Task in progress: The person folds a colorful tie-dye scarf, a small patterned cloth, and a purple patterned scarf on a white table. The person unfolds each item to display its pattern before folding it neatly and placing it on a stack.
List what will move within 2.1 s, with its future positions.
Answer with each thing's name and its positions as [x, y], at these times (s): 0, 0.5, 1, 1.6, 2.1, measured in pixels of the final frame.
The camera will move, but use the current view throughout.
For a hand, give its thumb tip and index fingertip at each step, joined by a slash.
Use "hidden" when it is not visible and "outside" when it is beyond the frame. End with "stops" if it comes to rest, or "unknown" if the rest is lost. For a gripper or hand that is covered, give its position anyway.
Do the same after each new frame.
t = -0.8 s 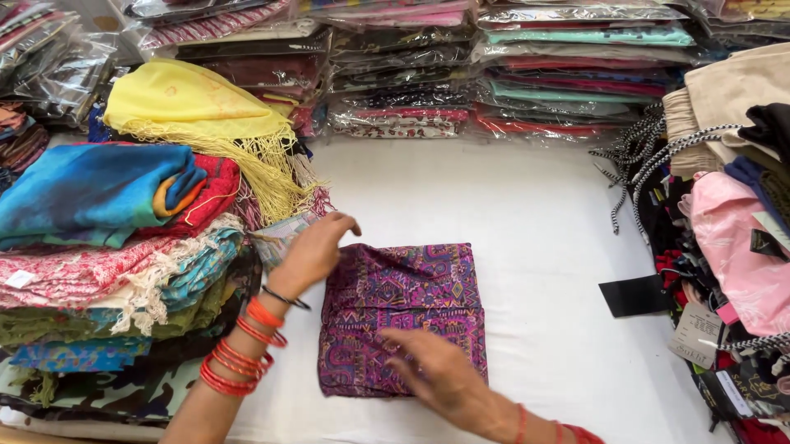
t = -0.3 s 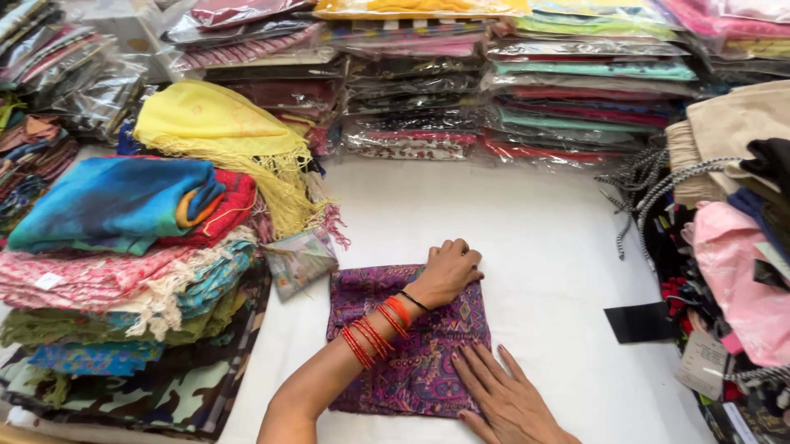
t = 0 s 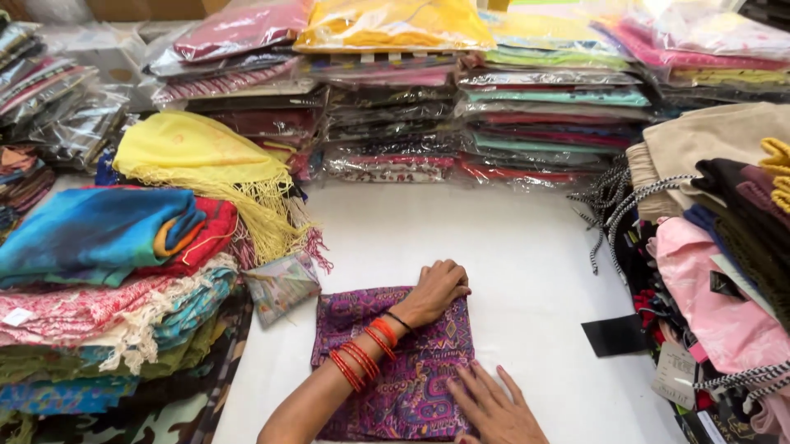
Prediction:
purple patterned scarf: [395, 364] [397, 360] [481, 345] [473, 342] [475, 333]
left hand: [468, 293]/[463, 285] [476, 284]/[465, 279] [554, 279]/[548, 263] [453, 307]/[440, 264] [470, 359]/[461, 300]
right hand: [456, 432]/[458, 377] [461, 373]/[473, 370] [554, 362]/[567, 350] [496, 309]/[513, 270] [503, 346]/[515, 297]

